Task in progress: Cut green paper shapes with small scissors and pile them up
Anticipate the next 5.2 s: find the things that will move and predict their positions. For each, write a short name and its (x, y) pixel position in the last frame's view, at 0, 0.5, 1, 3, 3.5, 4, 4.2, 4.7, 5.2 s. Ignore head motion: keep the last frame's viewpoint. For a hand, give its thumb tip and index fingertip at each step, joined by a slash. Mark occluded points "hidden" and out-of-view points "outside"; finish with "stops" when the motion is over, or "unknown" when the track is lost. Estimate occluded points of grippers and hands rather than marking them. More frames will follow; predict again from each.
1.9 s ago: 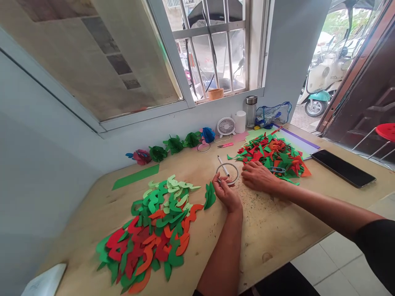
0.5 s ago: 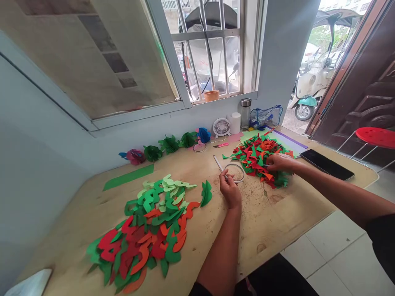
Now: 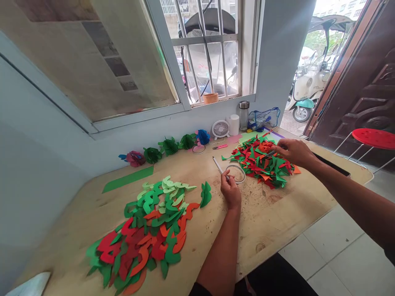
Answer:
small blue-handled scissors: (272, 153) (301, 168) (264, 182) (224, 183) (224, 187) (225, 191) (220, 185) (225, 183) (230, 172)
thin white tape roll: (235, 173) (247, 181) stops
green wavy paper shape: (206, 195) (206, 195) (206, 195) (206, 195) (206, 195) (206, 195) (206, 195) (207, 180) (221, 183)
left hand: (231, 178)/(230, 171) (243, 182)/(244, 174) (264, 176)/(266, 178) unknown
right hand: (271, 148)/(279, 154) (313, 167)/(311, 170) (275, 184)/(271, 187) (221, 178)/(220, 187) unknown

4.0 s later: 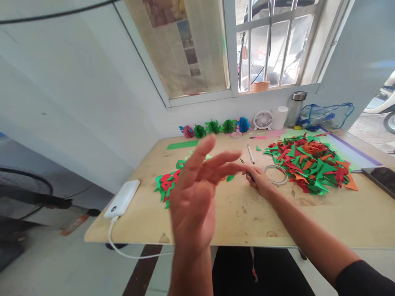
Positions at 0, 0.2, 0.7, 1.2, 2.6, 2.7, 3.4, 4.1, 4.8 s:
small blue-handled scissors: (248, 173) (245, 167) (250, 167) (258, 159) (255, 163) (256, 161) (258, 160) (262, 161) (258, 167)
green wavy paper shape: (230, 178) (230, 178) (235, 161) (247, 168) (243, 173) (243, 171) (244, 169) (243, 170) (241, 184)
left hand: (207, 179)/(206, 155) (226, 168)/(226, 166) (230, 167)/(231, 166) (240, 171)/(244, 170) (241, 169)/(240, 176) (238, 167)/(238, 174) (224, 165)/(225, 164) (243, 173)/(242, 178) (239, 173)/(239, 175)
right hand: (246, 165)/(243, 175) (246, 164)/(243, 174) (248, 162)/(245, 170) (253, 159)/(255, 168) (251, 165)/(252, 171) (251, 164)/(254, 171) (251, 164)/(257, 169) (260, 163)/(259, 166) (262, 173)/(261, 168)

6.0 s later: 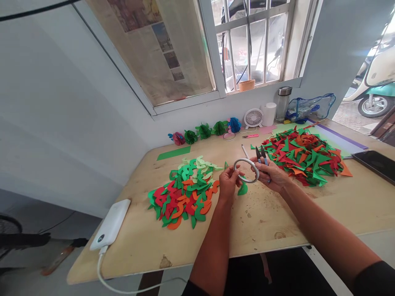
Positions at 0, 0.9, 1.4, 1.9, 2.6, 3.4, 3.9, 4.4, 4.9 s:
thin white tape roll: (246, 170) (246, 165) (251, 166) (245, 163) (248, 165) (252, 164) (250, 165) (248, 164) (246, 164)
left hand: (240, 169)/(240, 166) (243, 170)/(244, 169) (241, 169)/(244, 167) (239, 169)/(239, 168) (242, 170)/(242, 167) (249, 173)/(247, 168) (254, 176)/(256, 176) (251, 174)/(252, 175) (251, 174)/(252, 177)
right hand: (255, 165)/(250, 162) (256, 160)/(253, 168) (261, 156)/(257, 164) (256, 162)/(259, 168) (258, 159)/(261, 167) (260, 159)/(259, 164) (257, 161)/(259, 165) (252, 164)/(256, 168) (251, 165)/(254, 170)

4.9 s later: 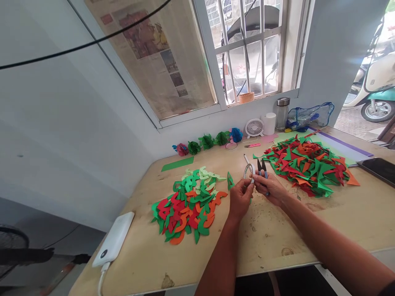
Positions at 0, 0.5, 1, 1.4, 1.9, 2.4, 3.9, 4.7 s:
small blue-handled scissors: (262, 169) (267, 168) (266, 166) (264, 169) (260, 172) (257, 177) (255, 178) (260, 177)
thin white tape roll: (249, 174) (253, 176) (252, 175) (249, 174) (248, 173) (247, 174) (245, 173) (246, 185)
left hand: (254, 184)/(255, 187) (257, 186)/(258, 188) (256, 186)/(258, 188) (253, 184)/(254, 192) (250, 182)/(249, 192) (247, 180)/(250, 190) (247, 179)/(253, 187) (227, 177)/(226, 173)
right hand: (253, 176)/(257, 180) (258, 171)/(262, 179) (258, 172)/(262, 179) (255, 174)/(259, 182) (252, 181)/(254, 181) (249, 186)/(254, 189) (247, 185)/(251, 190) (252, 186)/(253, 188)

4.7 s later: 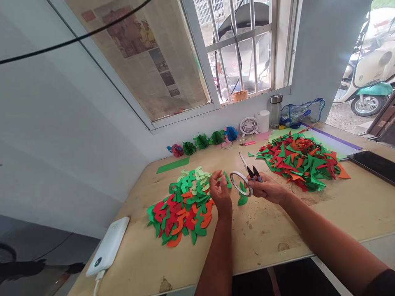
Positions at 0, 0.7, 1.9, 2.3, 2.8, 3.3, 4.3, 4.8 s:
small blue-handled scissors: (255, 175) (260, 170) (263, 164) stops
thin white tape roll: (241, 183) (247, 188) (246, 177) (249, 179) (251, 179) (249, 179) (245, 177) (241, 183)
left hand: (222, 177)/(221, 172) (234, 178)/(239, 185) (252, 186)/(250, 187) (258, 189)/(257, 188) (259, 190)/(257, 190) (258, 189)/(256, 189) (250, 182)/(252, 184) (246, 181)/(248, 180)
right hand: (247, 184)/(249, 186) (252, 178)/(253, 183) (254, 168)/(253, 172) stops

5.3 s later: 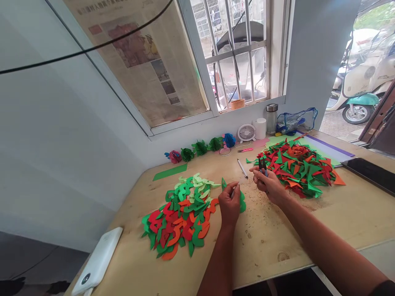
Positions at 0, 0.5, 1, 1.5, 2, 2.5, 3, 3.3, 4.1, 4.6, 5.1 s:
small blue-handled scissors: (263, 169) (251, 180) (247, 181) stops
right hand: (253, 171)/(252, 173) (249, 172)/(246, 187) (246, 177)/(246, 192) (245, 178)/(247, 192) (245, 178)/(247, 192) (246, 178)/(248, 192) (245, 178)/(249, 192) (246, 178)/(249, 191) (243, 183)/(252, 192) stops

